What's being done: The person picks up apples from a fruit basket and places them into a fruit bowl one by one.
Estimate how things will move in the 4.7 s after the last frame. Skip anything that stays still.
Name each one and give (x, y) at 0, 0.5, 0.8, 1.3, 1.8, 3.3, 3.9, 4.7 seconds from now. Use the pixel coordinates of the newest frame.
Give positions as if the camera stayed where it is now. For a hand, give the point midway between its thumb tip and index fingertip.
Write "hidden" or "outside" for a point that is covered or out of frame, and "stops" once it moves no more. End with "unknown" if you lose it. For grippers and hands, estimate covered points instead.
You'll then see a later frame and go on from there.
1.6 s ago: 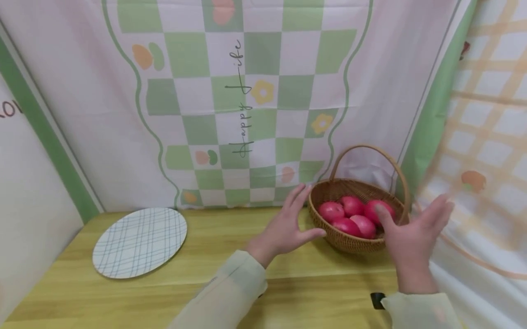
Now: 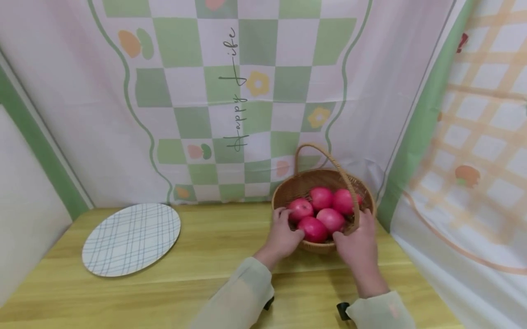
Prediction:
wicker basket with handle: (323, 210) (306, 212) (295, 215) (294, 219) (294, 220) (295, 218) (290, 219) (285, 221)
red apple: (312, 229) (312, 229) (312, 229) (312, 229) (312, 229) (312, 229) (312, 229) (277, 249)
left hand: (307, 220) (290, 224) (278, 226) (270, 231) (269, 231) (274, 208) (285, 224) (290, 238)
right hand: (357, 221) (342, 221) (327, 235) (320, 255) (321, 258) (327, 238) (321, 238) (318, 239)

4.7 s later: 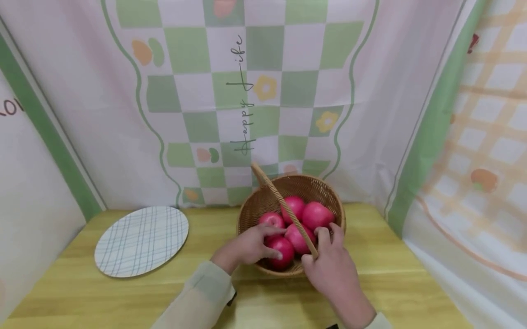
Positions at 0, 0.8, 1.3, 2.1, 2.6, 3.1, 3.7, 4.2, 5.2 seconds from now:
red apple: (280, 252) (277, 255) (276, 251) (272, 238) (256, 231) (199, 216) (134, 218) (131, 221) hidden
left hand: (297, 243) (294, 255) (292, 251) (282, 240) (264, 233) (211, 219) (149, 216) (144, 220) unknown

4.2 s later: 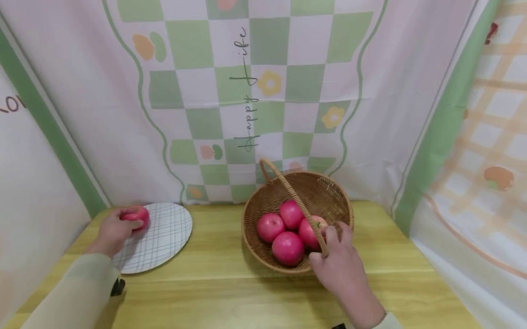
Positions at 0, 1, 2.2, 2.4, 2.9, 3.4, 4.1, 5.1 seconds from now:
red apple: (287, 249) (287, 249) (287, 249) (287, 249) (288, 249) (289, 249) (295, 250) (298, 252)

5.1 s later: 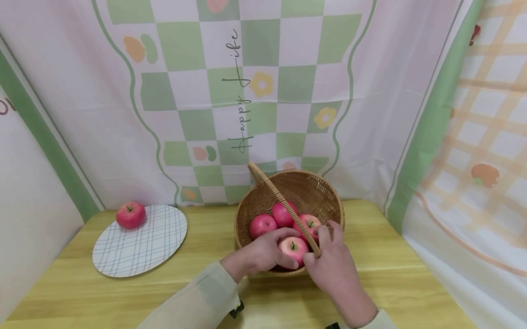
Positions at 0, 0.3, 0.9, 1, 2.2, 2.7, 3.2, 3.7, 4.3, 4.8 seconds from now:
red apple: (292, 251) (289, 246) (278, 240) (272, 238) (131, 245) (107, 244) (111, 240) (111, 240) (110, 242) (108, 244)
left hand: (312, 249) (307, 242) (295, 233) (290, 232) (147, 236) (121, 233) (124, 230) (115, 228) (113, 226) (164, 226)

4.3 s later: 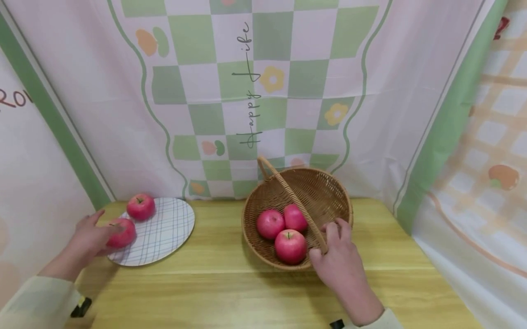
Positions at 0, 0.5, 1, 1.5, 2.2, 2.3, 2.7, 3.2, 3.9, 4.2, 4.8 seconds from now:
left hand: (123, 217) (172, 219) (261, 243) (289, 240) (299, 235) (300, 235) (303, 236) (306, 241) (311, 247) (310, 249) (308, 241)

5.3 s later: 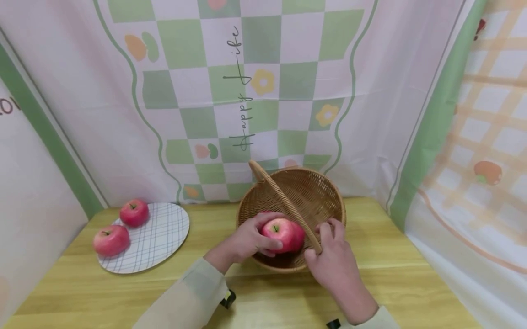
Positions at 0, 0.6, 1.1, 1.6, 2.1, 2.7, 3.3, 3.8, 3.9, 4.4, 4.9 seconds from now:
red apple: (278, 236) (235, 217) (184, 218) (168, 214) stops
left hand: (294, 230) (249, 213) (198, 208) (180, 205) (178, 204) (178, 200) (200, 192) (244, 200) (252, 203) (285, 225) (297, 230)

